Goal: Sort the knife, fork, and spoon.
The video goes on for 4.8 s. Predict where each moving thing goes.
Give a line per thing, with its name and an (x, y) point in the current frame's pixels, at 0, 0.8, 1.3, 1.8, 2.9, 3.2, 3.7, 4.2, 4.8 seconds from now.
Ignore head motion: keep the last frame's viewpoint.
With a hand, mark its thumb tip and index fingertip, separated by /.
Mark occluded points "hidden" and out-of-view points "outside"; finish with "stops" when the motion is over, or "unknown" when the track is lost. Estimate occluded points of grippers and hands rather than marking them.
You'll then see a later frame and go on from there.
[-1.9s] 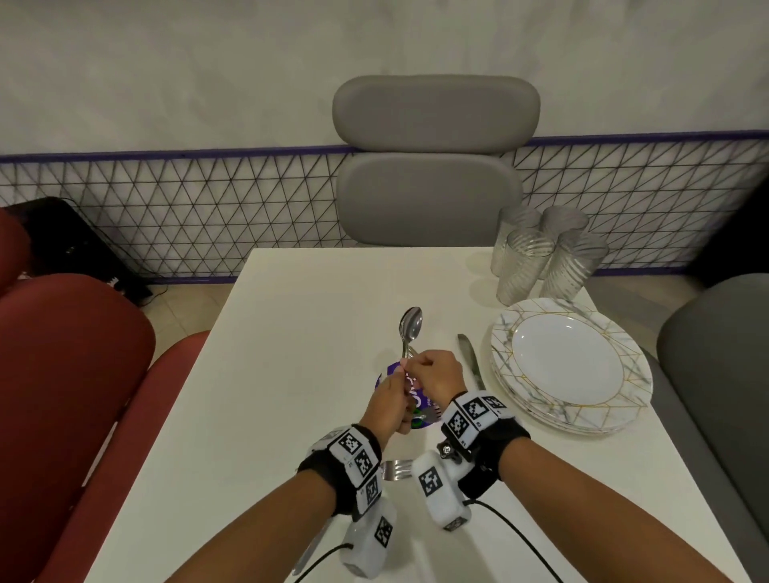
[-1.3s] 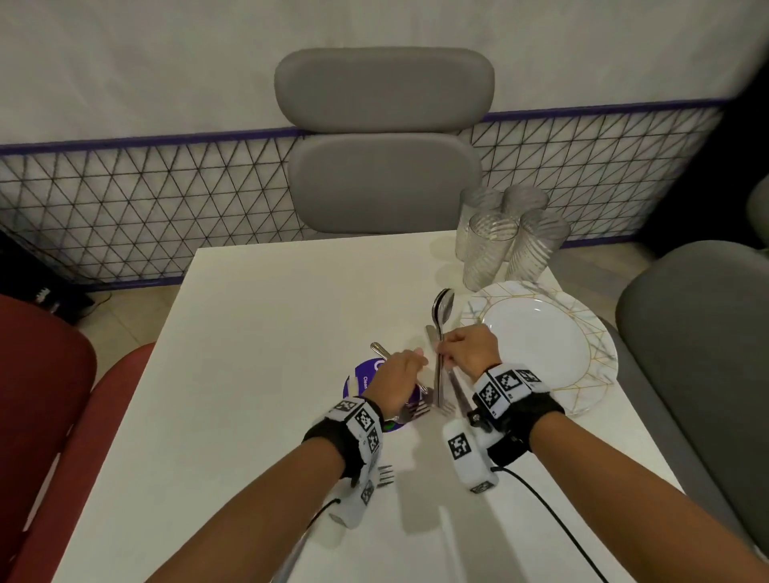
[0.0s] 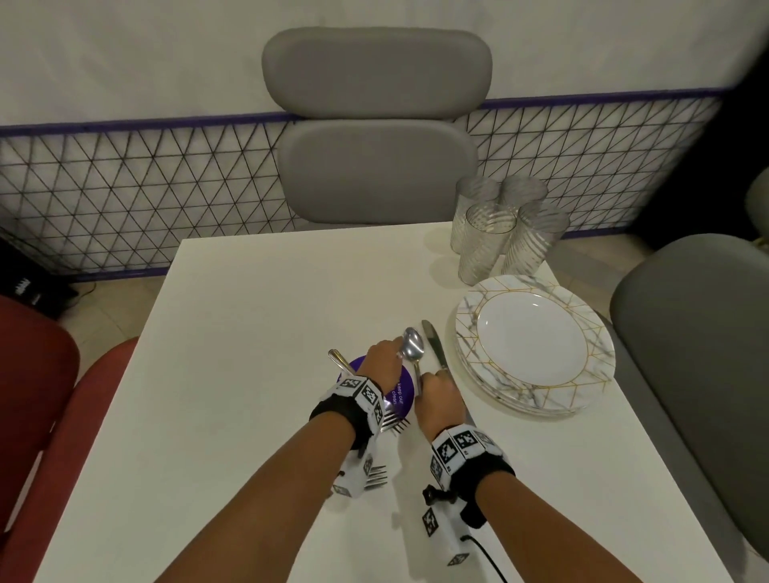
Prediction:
bunch of silver forks: (345, 363) (332, 393) (284, 394) (252, 417) (276, 384) (259, 387) (212, 423) (196, 421) (259, 439)
silver fork: (392, 422) (392, 422) (288, 401) hidden hidden hidden hidden hidden hidden
silver fork: outside outside outside outside (265, 437) (229, 468) hidden hidden hidden
silver fork: (370, 477) (370, 477) (370, 477) (370, 477) (370, 477) (370, 477) (370, 477) (217, 524) hidden
left hand: (392, 353)/(402, 345) (338, 390)/(335, 382) (291, 382)/(302, 389) (248, 399)/(263, 409) (280, 375)/(292, 375) (256, 380)/(268, 384) (206, 413)/(225, 418) (193, 415)/(204, 422) (261, 418)/(271, 431)
right hand: (427, 389)/(420, 388) (383, 406)/(386, 393) (328, 350)/(323, 347) (323, 417)/(347, 425) (315, 323)/(310, 328) (294, 330)/(291, 334) (261, 409)/(298, 416) (268, 437)/(265, 442) (270, 401)/(267, 366)

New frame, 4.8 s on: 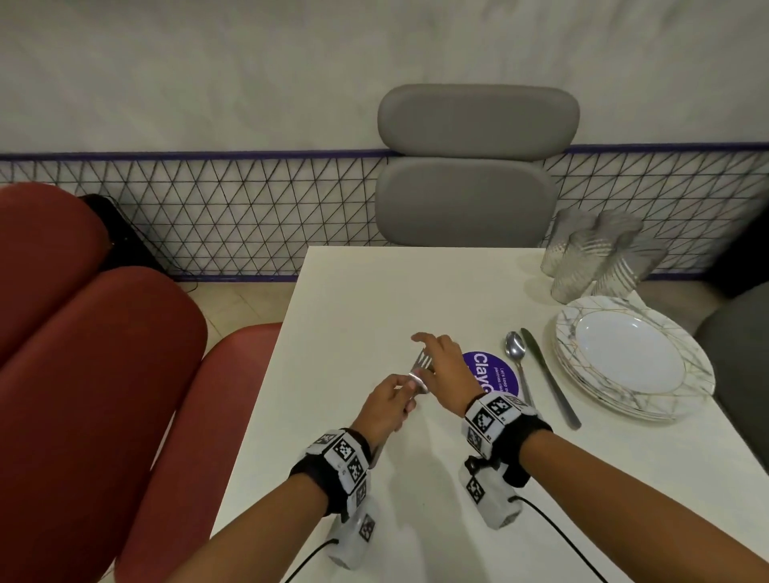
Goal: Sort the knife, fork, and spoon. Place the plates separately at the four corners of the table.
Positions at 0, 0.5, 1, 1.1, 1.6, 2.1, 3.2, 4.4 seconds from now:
bunch of silver forks: (402, 399) (446, 375) (502, 370) (505, 372) (485, 371) (492, 378) (488, 374) (492, 383)
left hand: (412, 379)/(420, 390) (454, 370)/(451, 375) (500, 386)/(501, 407) (499, 388)/(500, 413) (498, 404)/(491, 401) (492, 404)/(496, 420) (485, 378)/(501, 388) (586, 338)/(557, 322)
right hand: (417, 368)/(413, 341) (445, 354)/(464, 342) (499, 336)/(502, 336) (499, 337)/(503, 340) (484, 382)/(493, 392) (492, 386)/(499, 387) (494, 385)/(488, 382) (666, 363)/(707, 359)

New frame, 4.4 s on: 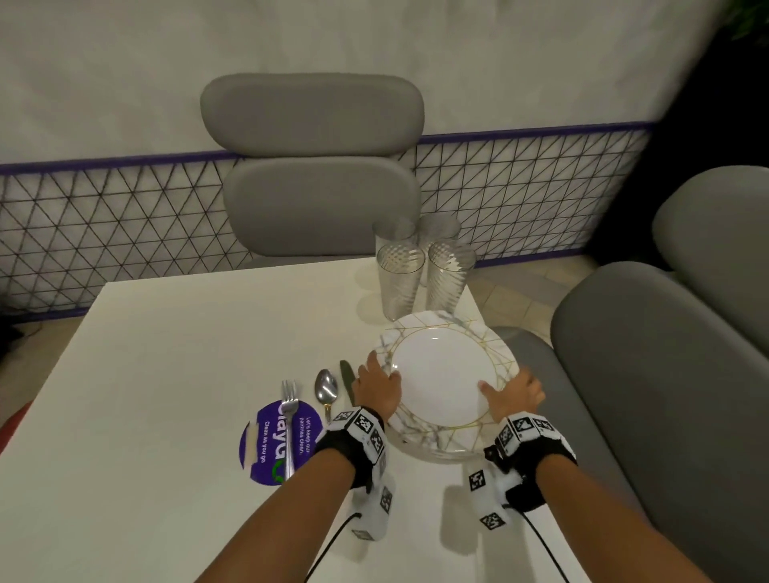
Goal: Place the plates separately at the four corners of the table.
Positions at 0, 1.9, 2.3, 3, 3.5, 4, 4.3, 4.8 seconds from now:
white marbled plate: (442, 377) (119, 471) (127, 470) (132, 468) (169, 437) (229, 367) (279, 309) (285, 314)
white marbled plate: hidden hidden hidden hidden hidden (108, 434) (101, 428) (83, 439)
left hand: (395, 370)/(372, 351) outside/(24, 509) outside (8, 512)/(11, 502) (64, 457)/(55, 454) (54, 429)/(55, 431) (5, 456)/(0, 463) outside
right hand: (481, 382)/(522, 370) (518, 478)/(508, 471) (515, 478)/(510, 478) (466, 434)/(480, 418) (261, 414)/(270, 413) (291, 358)/(294, 354) (312, 315)/(332, 309) (328, 343)/(336, 339)

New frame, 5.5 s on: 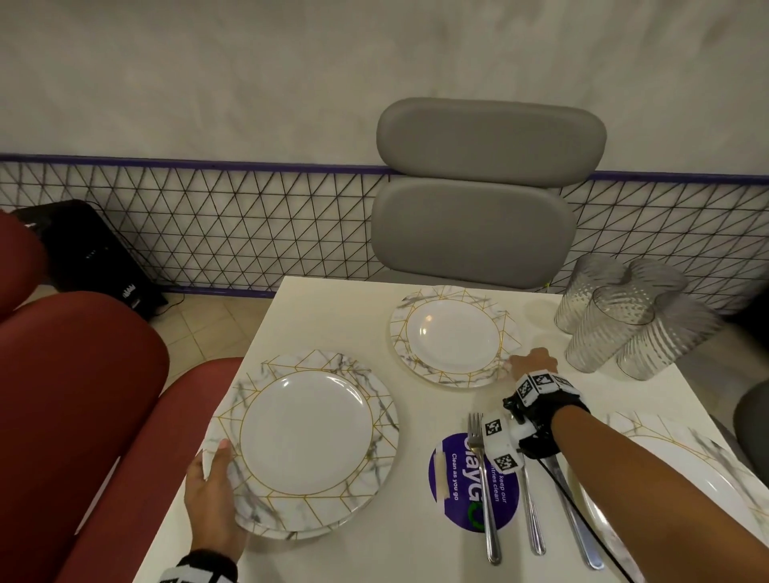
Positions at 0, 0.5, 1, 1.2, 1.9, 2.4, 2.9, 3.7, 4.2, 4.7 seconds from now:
white marbled plate: (305, 435) (281, 483) (296, 467) (281, 477) stops
white marbled plate: hidden hidden (106, 561) outside outside outside outside outside outside outside
left hand: (229, 441)/(218, 436) (198, 489)/(178, 486) outside outside outside outside outside outside outside outside
right hand: (511, 364)/(525, 356) (380, 467)/(381, 458) (380, 483)/(377, 472) (356, 473)/(365, 470) (357, 503)/(357, 498) (370, 487)/(380, 475) outside outside outside outside

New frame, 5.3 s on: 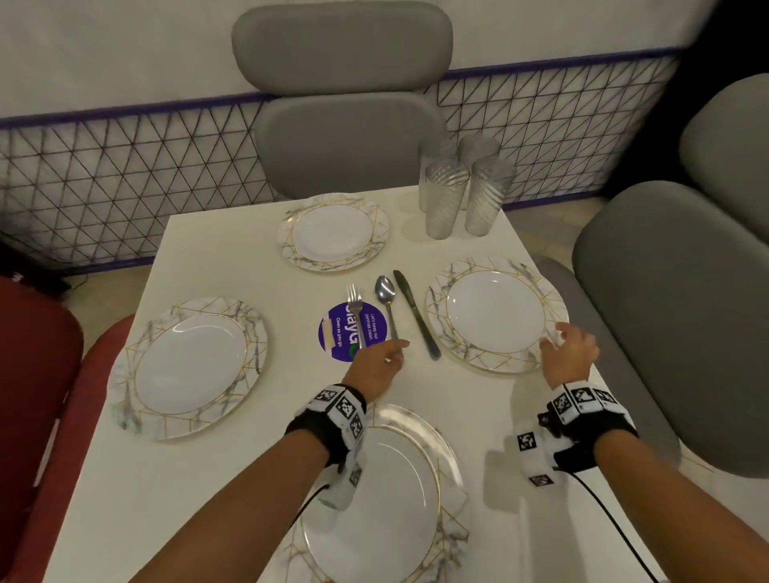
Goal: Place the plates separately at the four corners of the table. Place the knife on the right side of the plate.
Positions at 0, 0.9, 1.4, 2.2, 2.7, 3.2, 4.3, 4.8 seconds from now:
bunch of table knives: (417, 313) (417, 313) (417, 313) (398, 287) (414, 303) (383, 299) (136, 309) (134, 311)
silver table knife: hidden hidden hidden hidden hidden hidden (293, 297) (276, 304)
left hand: (397, 354)/(405, 343) (453, 349)/(453, 340) (384, 321)/(395, 314) (299, 350)/(317, 341) (367, 333)/(370, 322) (380, 329)/(382, 342) (146, 327)/(159, 326) (142, 334)/(155, 333)
right hand: (544, 341)/(557, 328) (559, 336)/(563, 327) (441, 297)/(438, 293) (402, 313)/(407, 308) (404, 304)/(417, 312) (405, 279)/(403, 285) (319, 316)/(313, 320) (306, 324)/(297, 323)

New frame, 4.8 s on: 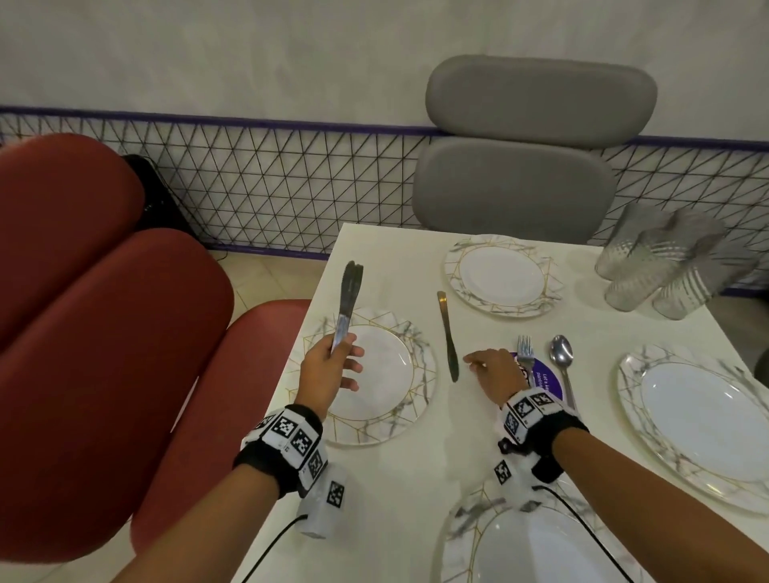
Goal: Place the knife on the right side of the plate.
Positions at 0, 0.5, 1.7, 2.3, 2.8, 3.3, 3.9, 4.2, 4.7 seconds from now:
bunch of table knives: (346, 310) (333, 299) (333, 299) (346, 316) (367, 350) (346, 337) (327, 355) (277, 388) (255, 409)
silver table knife: (448, 335) (434, 298) (434, 259) stops
silver table knife: hidden hidden hidden (361, 322) (412, 359) (427, 384) (407, 414) (354, 445) (334, 460)
left hand: (351, 334)/(356, 336) (338, 324)/(345, 327) (320, 321)/(333, 329) (344, 341)/(346, 355) (366, 380)/(363, 392) (352, 366)/(355, 376) (334, 384)/(333, 396) (281, 419)/(284, 429) (259, 438)/(259, 450)
right hand: (478, 365)/(464, 360) (446, 340)/(433, 328) (439, 296)/(431, 283) (420, 290)/(417, 276) (453, 323)/(455, 327) (502, 391)/(505, 395) (481, 433)/(475, 433) (433, 461)/(423, 460) (408, 461)/(396, 466)

